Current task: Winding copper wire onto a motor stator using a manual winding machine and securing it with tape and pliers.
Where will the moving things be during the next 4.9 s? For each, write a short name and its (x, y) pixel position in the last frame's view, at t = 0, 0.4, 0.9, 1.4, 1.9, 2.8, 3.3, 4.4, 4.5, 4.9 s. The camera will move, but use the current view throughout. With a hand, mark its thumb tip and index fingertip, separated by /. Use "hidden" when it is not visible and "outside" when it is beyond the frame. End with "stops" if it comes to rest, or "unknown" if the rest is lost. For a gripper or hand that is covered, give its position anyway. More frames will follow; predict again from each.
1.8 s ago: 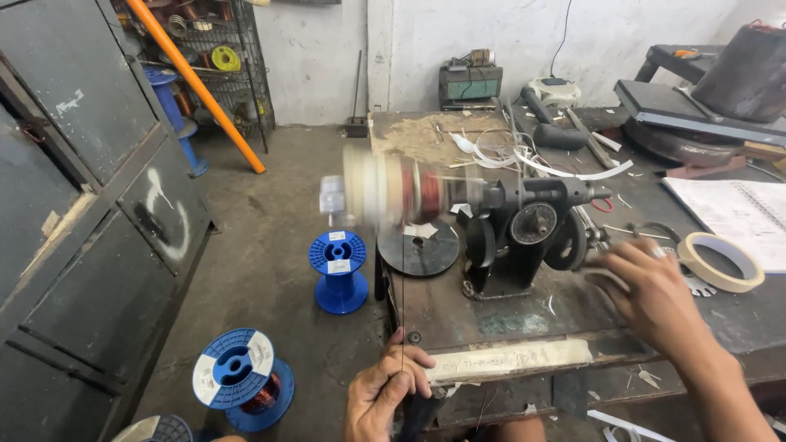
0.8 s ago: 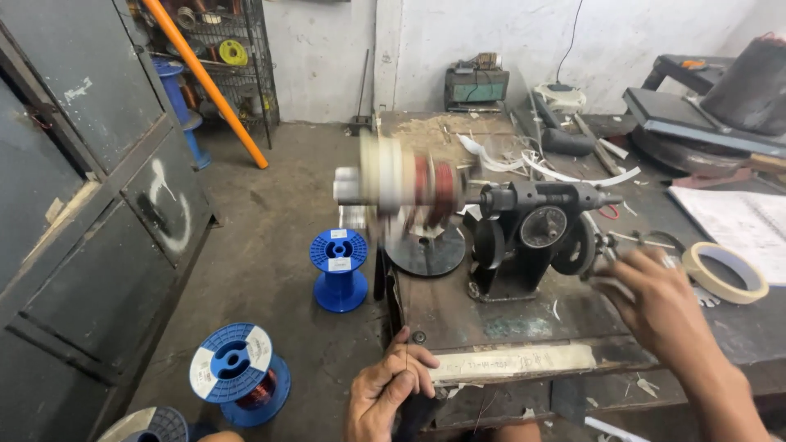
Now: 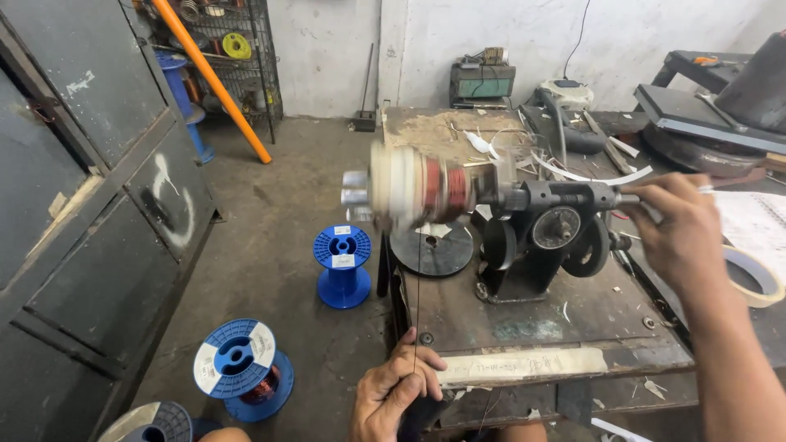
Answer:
black metal crank handle: (626, 203) (616, 249) (672, 247) (622, 206) (629, 283) (616, 241) (649, 206) (622, 197) (615, 203) (605, 265)
coil former with copper windings: (421, 188) (420, 198) (419, 184) (417, 196) (423, 201) (408, 194) (410, 198) (404, 200) (393, 190) (397, 176)
right hand: (623, 205)/(622, 198) (601, 272)/(608, 265) (688, 253)/(688, 242) (619, 222)/(616, 210) (636, 302)/(636, 289) (602, 263)/(607, 251) (664, 207)/(664, 196) (632, 195)/(639, 190) (618, 200)/(622, 195) (599, 285)/(601, 277)

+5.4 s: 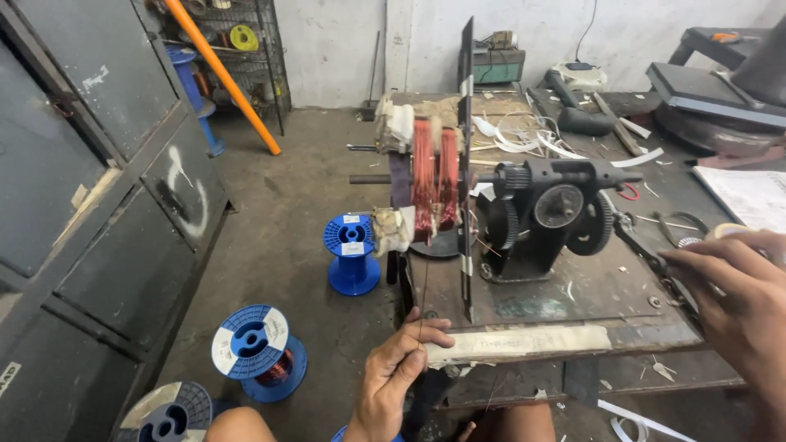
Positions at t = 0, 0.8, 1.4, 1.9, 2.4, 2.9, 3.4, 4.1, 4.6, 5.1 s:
black metal crank handle: (651, 258) (664, 199) (618, 244) (636, 179) (630, 258) (628, 180) (624, 255) (622, 209) (651, 259) (629, 190)
left hand: (421, 345)/(445, 352) (421, 347)/(430, 369) (427, 346)/(440, 365) (428, 347)/(445, 359) (425, 345)/(439, 363) (426, 344)/(446, 352) (426, 347)/(443, 362) (425, 345)/(440, 360) (425, 346)/(443, 357) (425, 346)/(436, 365)
right hand: (677, 265)/(667, 255) (692, 201)/(685, 184) (624, 270)/(614, 259) (649, 172)/(651, 168) (645, 274)/(637, 262) (640, 175)/(639, 169) (630, 279)/(626, 265) (628, 225)/(612, 210) (666, 269)/(666, 256) (623, 189)/(626, 180)

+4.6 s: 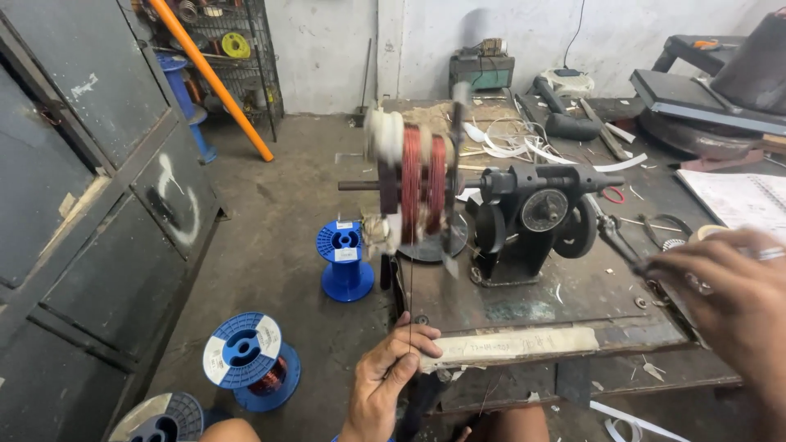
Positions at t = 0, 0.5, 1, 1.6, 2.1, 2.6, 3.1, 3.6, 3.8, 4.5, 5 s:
black metal crank handle: (635, 260) (613, 193) (643, 261) (607, 210) (663, 242) (611, 209) (650, 208) (608, 233) (620, 263) (608, 236) (638, 190)
left hand: (414, 351)/(433, 362) (414, 351)/(426, 370) (414, 353)/(425, 371) (414, 353)/(424, 373) (414, 354)/(429, 367) (416, 354)/(428, 374) stops
right hand: (650, 270)/(649, 258) (608, 192)/(610, 184) (655, 269)/(656, 254) (598, 210)/(597, 197) (664, 248)/(672, 234) (602, 213)/(598, 199) (669, 210)/(665, 199) (595, 259)/(600, 249) (630, 293)/(626, 271) (602, 265)/(603, 255) (651, 188)/(658, 178)

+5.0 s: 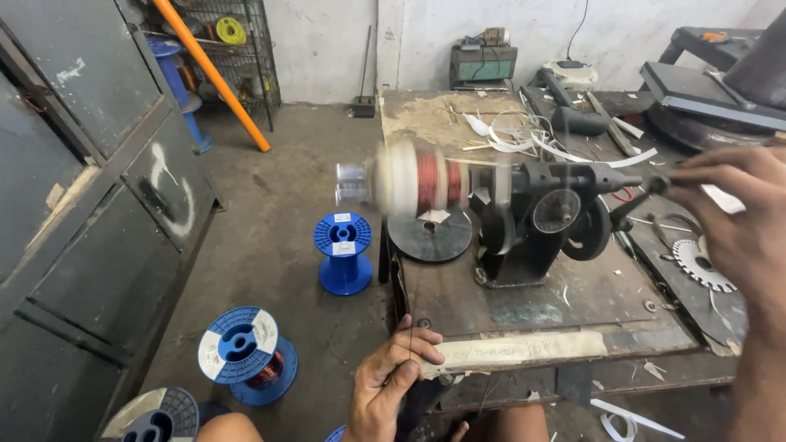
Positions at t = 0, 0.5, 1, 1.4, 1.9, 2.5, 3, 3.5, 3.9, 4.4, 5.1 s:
black metal crank handle: (651, 190) (617, 228) (665, 216) (620, 189) (633, 265) (660, 214) (624, 185) (604, 250) (642, 260) (657, 242) (656, 202)
coil former with copper windings: (419, 179) (413, 179) (409, 178) (408, 174) (415, 170) (413, 182) (412, 166) (401, 165) (408, 173) (402, 188) (407, 190)
right hand: (664, 189)/(673, 179) (600, 250)/(601, 230) (681, 214)/(688, 204) (620, 199)/(614, 189) (644, 290)/(638, 271) (685, 207)/(686, 203) (619, 185)/(620, 174) (604, 272)/(602, 263) (658, 274)/(657, 261) (686, 240)/(680, 236) (684, 189)/(677, 185)

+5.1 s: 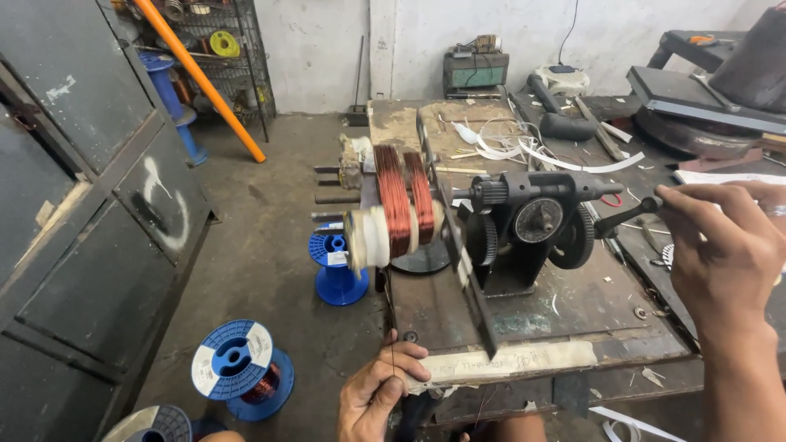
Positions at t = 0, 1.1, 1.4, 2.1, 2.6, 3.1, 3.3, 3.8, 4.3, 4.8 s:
black metal crank handle: (641, 209) (611, 193) (606, 221) (645, 255) (607, 194) (610, 236) (599, 259) (645, 213) (602, 216) (634, 270)
coil former with copper windings: (392, 201) (394, 187) (402, 195) (396, 201) (389, 177) (401, 187) (398, 181) (399, 195) (397, 196) (398, 190)
right hand: (668, 195)/(660, 192) (610, 191)/(604, 180) (608, 236)/(589, 215) (667, 264)/(664, 251) (602, 195)/(600, 183) (589, 252)/(596, 253) (602, 284)/(596, 268) (665, 207)/(669, 200) (594, 218)/(590, 211) (652, 283)/(645, 271)

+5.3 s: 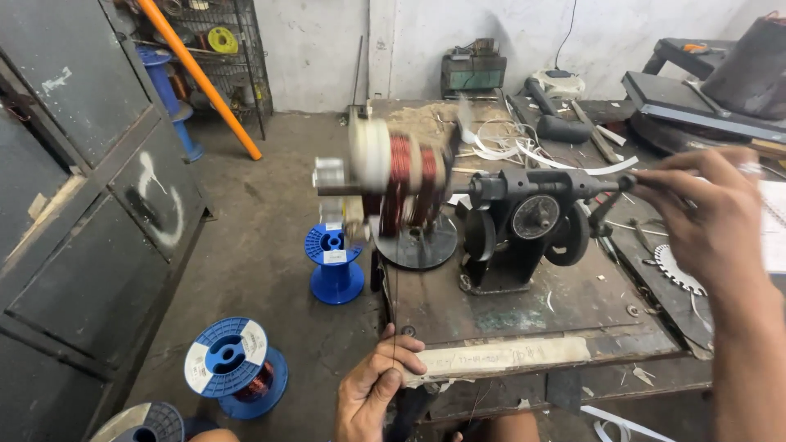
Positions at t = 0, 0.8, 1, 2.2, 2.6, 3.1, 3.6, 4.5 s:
black metal crank handle: (624, 189) (589, 260) (613, 272) (603, 187) (601, 182) (589, 211) (587, 226) (594, 243)
coil former with copper windings: (395, 178) (384, 174) (392, 183) (383, 196) (377, 192) (377, 192) (374, 179) (396, 201)
right hand: (634, 187)/(636, 175) (601, 285)/(586, 268) (638, 296)/(622, 274) (616, 184)/(610, 174) (614, 183)/(607, 171) (595, 217)/(577, 204) (596, 238)/(579, 223) (587, 270)/(589, 264)

